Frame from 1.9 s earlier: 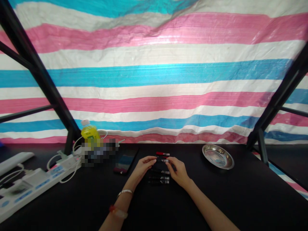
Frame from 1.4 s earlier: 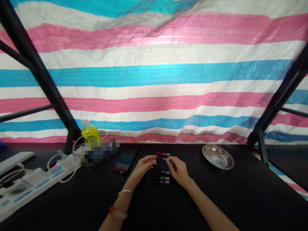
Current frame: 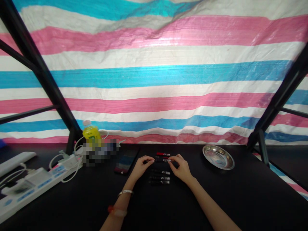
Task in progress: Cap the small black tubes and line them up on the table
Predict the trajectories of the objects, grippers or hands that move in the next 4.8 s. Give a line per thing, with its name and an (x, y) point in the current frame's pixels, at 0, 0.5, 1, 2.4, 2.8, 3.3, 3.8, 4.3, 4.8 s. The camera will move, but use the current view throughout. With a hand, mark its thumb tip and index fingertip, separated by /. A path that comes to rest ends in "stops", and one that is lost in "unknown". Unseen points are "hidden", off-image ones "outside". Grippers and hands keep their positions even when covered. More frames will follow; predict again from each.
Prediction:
left hand: (155, 161)/(155, 160) (155, 163)/(155, 163) (154, 164)/(155, 164) (157, 158)/(157, 157) (157, 158)/(157, 158) (159, 156)/(160, 157) (161, 158)/(162, 157) (157, 153)/(160, 152) (159, 156)/(163, 156)
right hand: (171, 162)/(168, 159) (169, 165)/(168, 165) (169, 168)/(168, 167) (167, 159)/(165, 158) (167, 158)/(164, 157) (168, 157)/(165, 155) (166, 159)/(163, 158) (169, 155)/(167, 154) (171, 153)/(169, 153)

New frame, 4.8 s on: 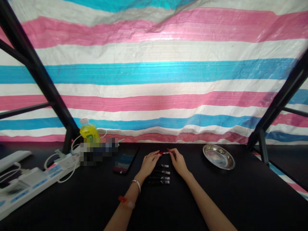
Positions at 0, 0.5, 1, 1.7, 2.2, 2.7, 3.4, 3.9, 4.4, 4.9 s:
red tube: (162, 153) (161, 153) (158, 153) (158, 151) (158, 152) (159, 153) (148, 148) (161, 158) (162, 157) (162, 156)
left hand: (159, 155)/(162, 155) (157, 154)/(160, 157) (155, 157)/(157, 156) (154, 151)/(153, 150) (153, 150)/(154, 150) (154, 150)/(154, 151) (147, 150)/(147, 150) (160, 157)/(159, 156) (159, 156)/(159, 155) (153, 153)/(153, 152)
right hand: (171, 153)/(169, 152) (170, 153)/(168, 154) (170, 154)/(168, 154) (170, 153)/(169, 153) (169, 154)/(167, 154) (169, 155)/(166, 154) (169, 157)/(165, 149) (167, 157)/(165, 154) (168, 155)/(165, 156) (169, 154)/(166, 155)

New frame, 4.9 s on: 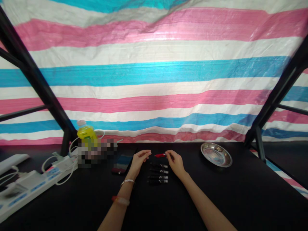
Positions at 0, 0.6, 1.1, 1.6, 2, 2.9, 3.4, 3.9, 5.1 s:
red tube: (160, 155) (159, 161) stops
left hand: (151, 153)/(151, 152) (154, 159)/(154, 157) (154, 157)/(153, 158) (154, 157)/(153, 159) (154, 157)/(153, 159) (154, 156)/(153, 160) (152, 155)/(145, 159) (147, 153)/(142, 157) (150, 154)/(143, 158)
right hand: (167, 153)/(164, 155) (163, 158)/(162, 161) stops

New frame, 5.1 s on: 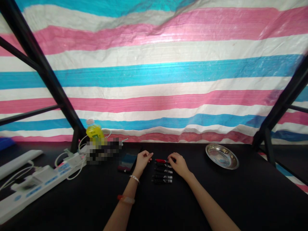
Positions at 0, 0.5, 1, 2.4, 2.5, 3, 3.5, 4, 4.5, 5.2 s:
red tube: (162, 160) (162, 160) (162, 160) (163, 162) (163, 162) (163, 159) (162, 155) stops
small black tube: (163, 165) (163, 165) (163, 165) (163, 165) (163, 165) (161, 164) (162, 159) (162, 158) stops
small black tube: (163, 171) (163, 171) (163, 171) (161, 171) (161, 171) (160, 167) (160, 163) (160, 162) (163, 159) (163, 159)
small black tube: (163, 177) (163, 177) (163, 177) (161, 176) (161, 174) (160, 171) (160, 166) (160, 165) (162, 163) (162, 163)
small black tube: (162, 181) (162, 181) (162, 181) (161, 178) (161, 176) (161, 173) (161, 168) (161, 168) (162, 169) (163, 164)
left hand: (154, 153)/(148, 157) (155, 156)/(149, 158) (154, 155)/(149, 158) (160, 156)/(160, 156) (159, 156)/(160, 156) (160, 156)/(161, 157) (160, 157)/(161, 153) (159, 155)/(157, 146) (157, 153)/(156, 147) (154, 152)/(158, 156)
right hand: (169, 157)/(168, 161) (169, 157)/(168, 161) (165, 174)/(166, 171) (162, 182)/(164, 178) (162, 181)/(164, 177) (163, 177)/(164, 173) (163, 171)/(165, 169) (164, 172)/(166, 170) (162, 174)/(164, 172) (165, 167)/(169, 170)

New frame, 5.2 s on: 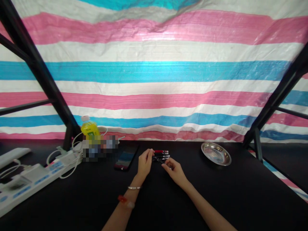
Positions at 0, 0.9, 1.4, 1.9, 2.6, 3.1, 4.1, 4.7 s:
left hand: (152, 150)/(155, 154) (166, 156)/(166, 170) (166, 157)/(165, 168) (164, 154)/(163, 163) (171, 162)/(168, 170) (168, 157)/(168, 165) (165, 155)/(167, 164) (158, 156)/(154, 147)
right hand: (163, 164)/(166, 167) (164, 162)/(166, 165) (164, 162)/(165, 164) (169, 159)/(168, 159) stops

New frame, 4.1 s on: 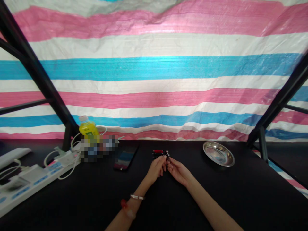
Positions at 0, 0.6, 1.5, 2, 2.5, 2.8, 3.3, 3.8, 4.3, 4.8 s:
left hand: (165, 155)/(167, 164) (157, 157)/(154, 147) (162, 158)/(159, 150) (162, 162)/(159, 149) (166, 165)/(168, 156) (164, 162)/(163, 151) (166, 163)/(169, 155) (162, 159)/(162, 151) (162, 159)/(159, 150) (168, 164)/(166, 151)
right hand: (169, 158)/(170, 158) (169, 159)/(168, 159) (169, 158)/(166, 159) (168, 159)/(164, 162) (166, 162)/(164, 166) (165, 163)/(163, 165) (169, 163)/(166, 163) (168, 168)/(166, 156) (166, 168)/(166, 164) (167, 168)/(166, 153)

